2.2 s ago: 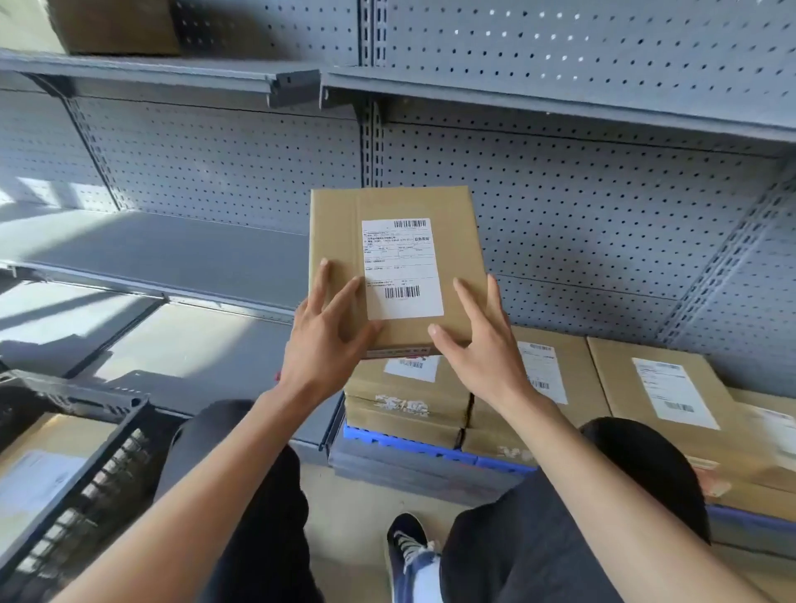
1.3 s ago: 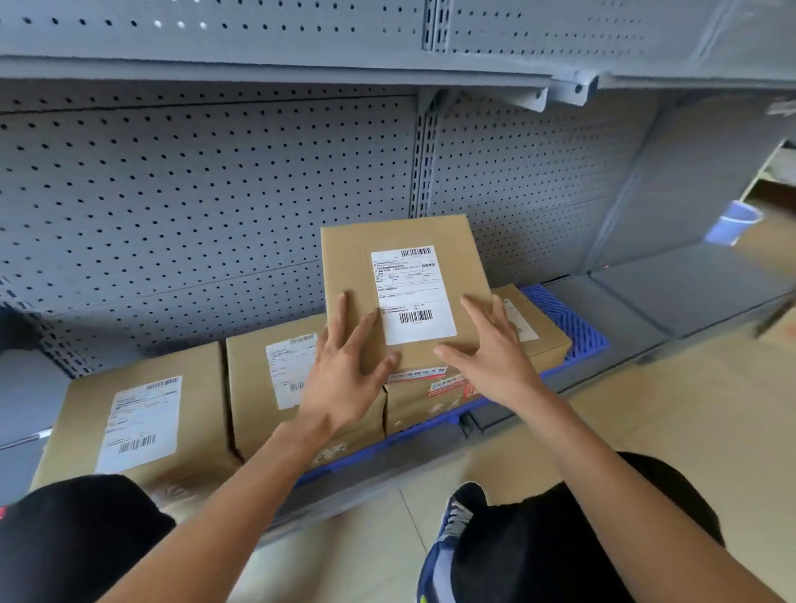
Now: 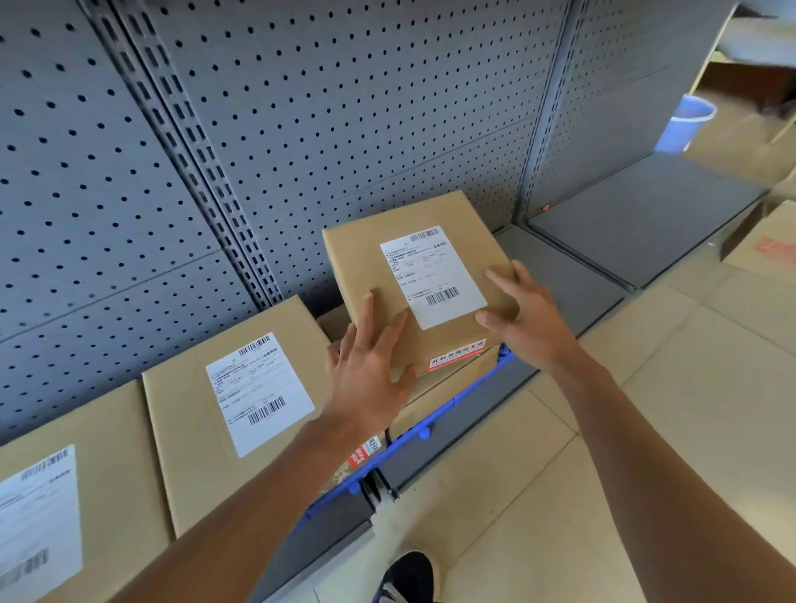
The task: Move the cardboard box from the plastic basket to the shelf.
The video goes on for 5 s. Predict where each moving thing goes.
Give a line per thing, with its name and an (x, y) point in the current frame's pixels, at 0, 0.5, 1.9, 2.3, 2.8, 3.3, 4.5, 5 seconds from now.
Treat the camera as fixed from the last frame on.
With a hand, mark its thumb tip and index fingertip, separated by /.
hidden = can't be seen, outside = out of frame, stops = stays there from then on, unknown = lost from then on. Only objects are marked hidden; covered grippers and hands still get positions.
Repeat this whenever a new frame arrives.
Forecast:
cardboard box with red sticker: (425, 281) (406, 310) (393, 314) (400, 315) (400, 315) (400, 315) hidden hidden
left hand: (416, 366)/(404, 309) (396, 382)/(391, 343) (406, 390)/(379, 371) (377, 378)/(372, 361) (188, 520)/(184, 480) outside unknown
right hand: (480, 315)/(490, 269) (462, 325)/(465, 292) (438, 326)/(438, 304) (404, 336)/(402, 310) (278, 479)/(268, 443) outside unknown

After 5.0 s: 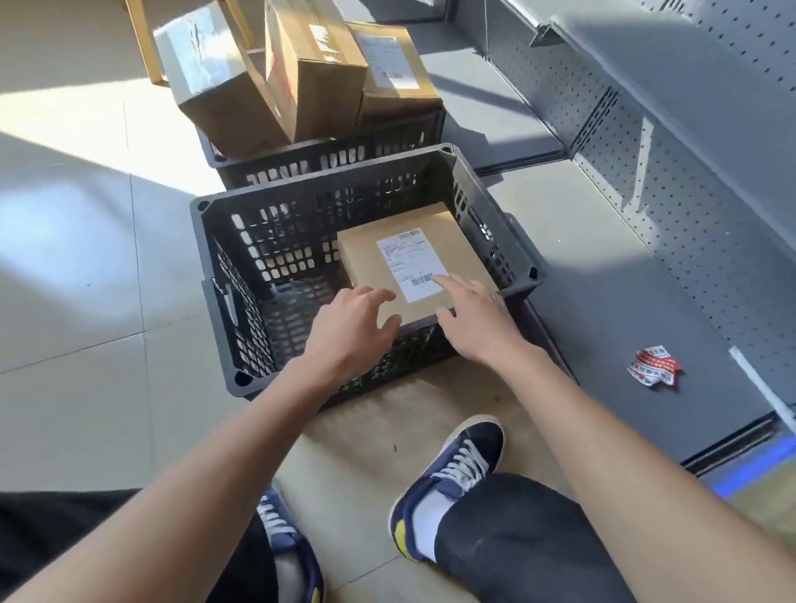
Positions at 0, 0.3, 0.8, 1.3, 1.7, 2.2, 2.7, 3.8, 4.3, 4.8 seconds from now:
cardboard box with white label: (410, 264) (410, 264) (410, 264) (410, 264) (410, 264) (426, 336) (418, 335) (515, 284) outside outside
black plastic basket: (361, 274) (358, 272) (359, 284) (372, 312) (378, 255) stops
left hand: (399, 312)/(394, 294) (389, 324)/(387, 328) (378, 349)/(367, 367) (371, 402)/(356, 426) (381, 380)/(377, 370) (399, 362)/(381, 319) (398, 378)/(374, 321) (478, 417)/(437, 268) (745, 539)/(775, 319) outside
right hand: (443, 304)/(435, 273) (429, 308)/(419, 295) (417, 338)/(406, 343) (407, 410)/(399, 405) (447, 382)/(449, 355) (449, 378)/(469, 324) (439, 389)/(459, 324) (522, 401)/(595, 295) outside outside

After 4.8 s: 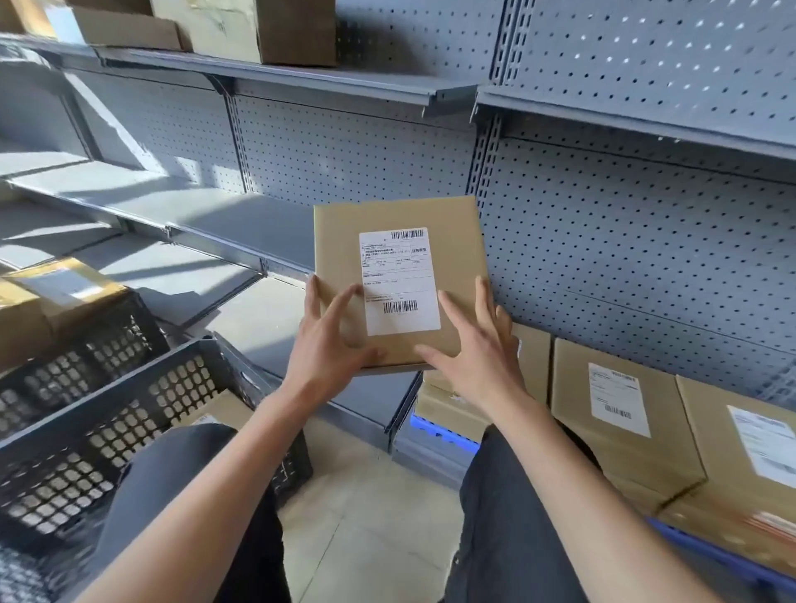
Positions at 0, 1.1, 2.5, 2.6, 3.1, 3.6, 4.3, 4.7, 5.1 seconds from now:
cardboard box with white label: (399, 282) (501, 323) (495, 333) stops
left hand: (384, 355)/(362, 287) (481, 363)/(484, 315) (460, 333)/(470, 324) (465, 339)/(472, 329) (467, 339)/(473, 328) (441, 360)/(437, 344) (209, 417)/(201, 393) (107, 473)/(102, 448) (137, 457)/(129, 444)
right hand: (417, 346)/(444, 289) (524, 374)/(535, 338) (521, 370)/(529, 341) (521, 370)/(529, 340) (520, 375)/(526, 344) (483, 363)/(485, 331) (251, 400)/(239, 367) (154, 432)/(140, 401) (205, 432)/(198, 402)

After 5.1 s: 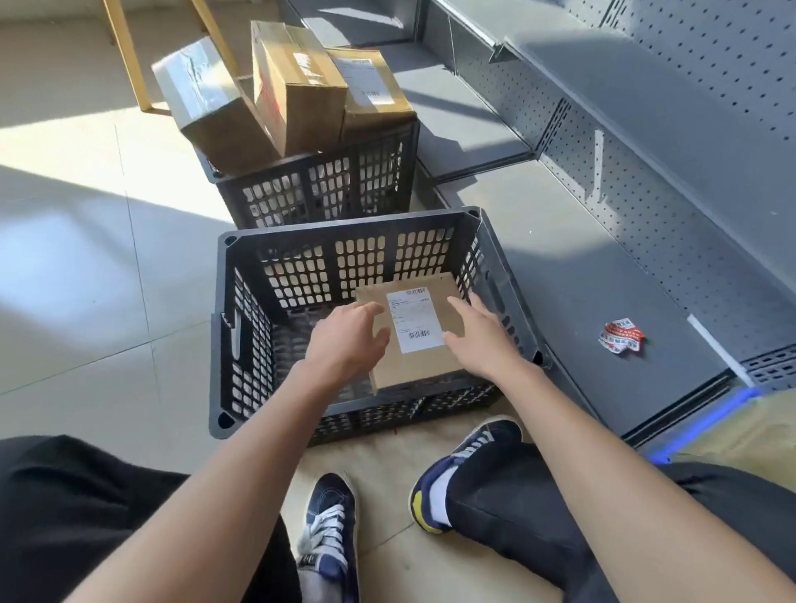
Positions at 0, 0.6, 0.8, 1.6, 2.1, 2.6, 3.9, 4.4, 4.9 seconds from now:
cardboard box with white label and small holes: (413, 326) (412, 322) (413, 323) (404, 322) (404, 316) (400, 282) outside outside outside
left hand: (387, 324)/(381, 302) (391, 351)/(382, 326) (393, 359)/(389, 336) (369, 339)/(370, 327) (391, 352)/(381, 320) (390, 331)/(369, 282) (794, 411)/outside outside outside
right hand: (448, 334)/(451, 293) (445, 353)/(447, 315) (442, 358)/(447, 316) (438, 360)/(438, 314) (428, 351)/(437, 307) (420, 327)/(436, 278) outside outside outside

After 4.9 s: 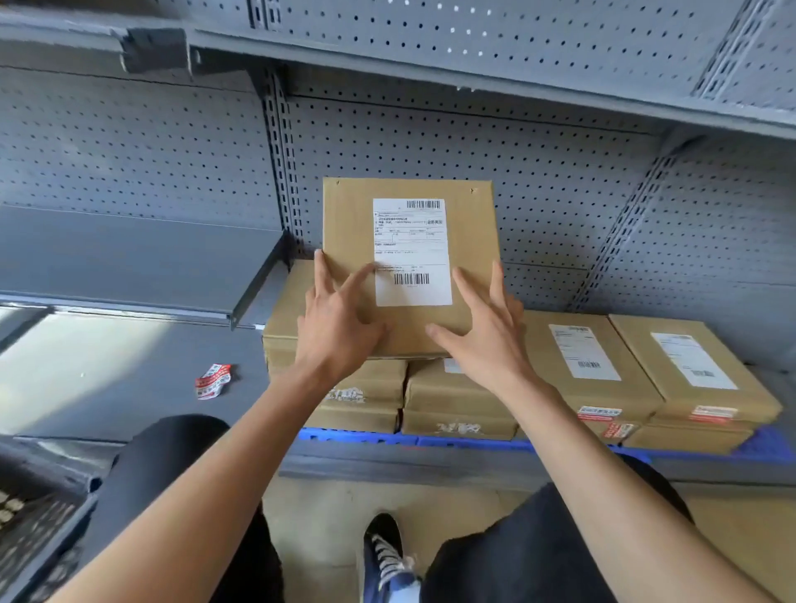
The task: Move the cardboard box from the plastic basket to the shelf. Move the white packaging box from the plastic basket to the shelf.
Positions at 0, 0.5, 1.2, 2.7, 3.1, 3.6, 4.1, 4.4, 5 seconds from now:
cardboard box with white label and small holes: (410, 264) (501, 281) (488, 322) (467, 325) stops
left hand: (382, 325)/(371, 261) (479, 332)/(472, 269) (487, 355)/(474, 305) (429, 328)/(417, 317) (429, 330)/(425, 316) (428, 332)/(425, 318) (398, 345)/(393, 329) (306, 364)/(298, 345) (62, 483)/(62, 472)
right hand: (429, 324)/(457, 268) (523, 337)/(557, 287) (507, 386)/(529, 324) (498, 364)/(496, 323) (497, 363)/(494, 323) (475, 371)/(494, 323) (438, 345)/(428, 324) (341, 358)/(328, 335) (138, 437)/(122, 413)

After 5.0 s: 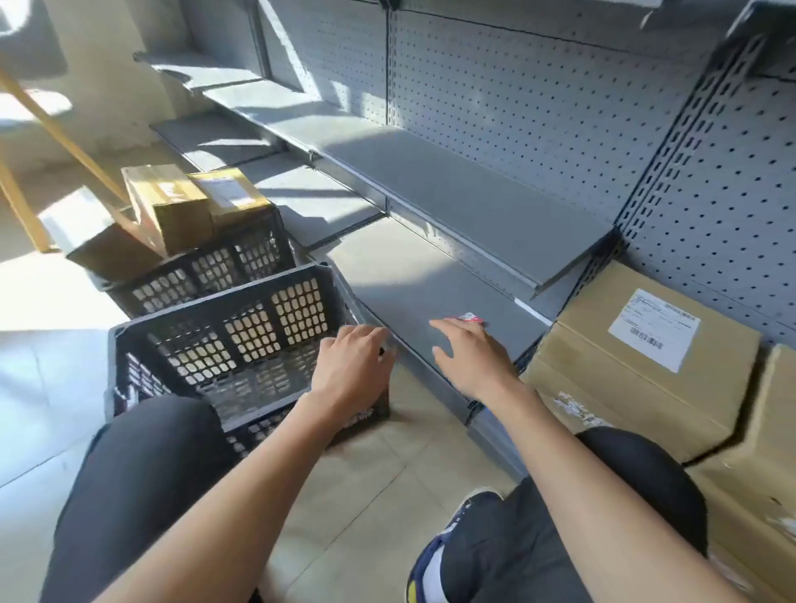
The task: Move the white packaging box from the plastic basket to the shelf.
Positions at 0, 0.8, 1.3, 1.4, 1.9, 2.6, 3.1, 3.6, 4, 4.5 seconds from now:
black plastic basket: (243, 361) (245, 366) (244, 365) (237, 367) (186, 389) (30, 454) outside outside stops
left hand: (390, 345)/(387, 337) (235, 409)/(237, 406) (224, 428)/(228, 417) (213, 432)/(218, 421) (141, 463)/(150, 446) outside outside outside (80, 367)/(79, 351) (147, 297)/(142, 281)
right hand: (438, 345)/(433, 320) (302, 399)/(296, 381) (307, 390)/(293, 388) (298, 394)/(283, 391) (232, 409)/(221, 415) (30, 477)/(25, 483) outside (6, 432)/outside (155, 334)/(150, 319) (190, 284)/(189, 271)

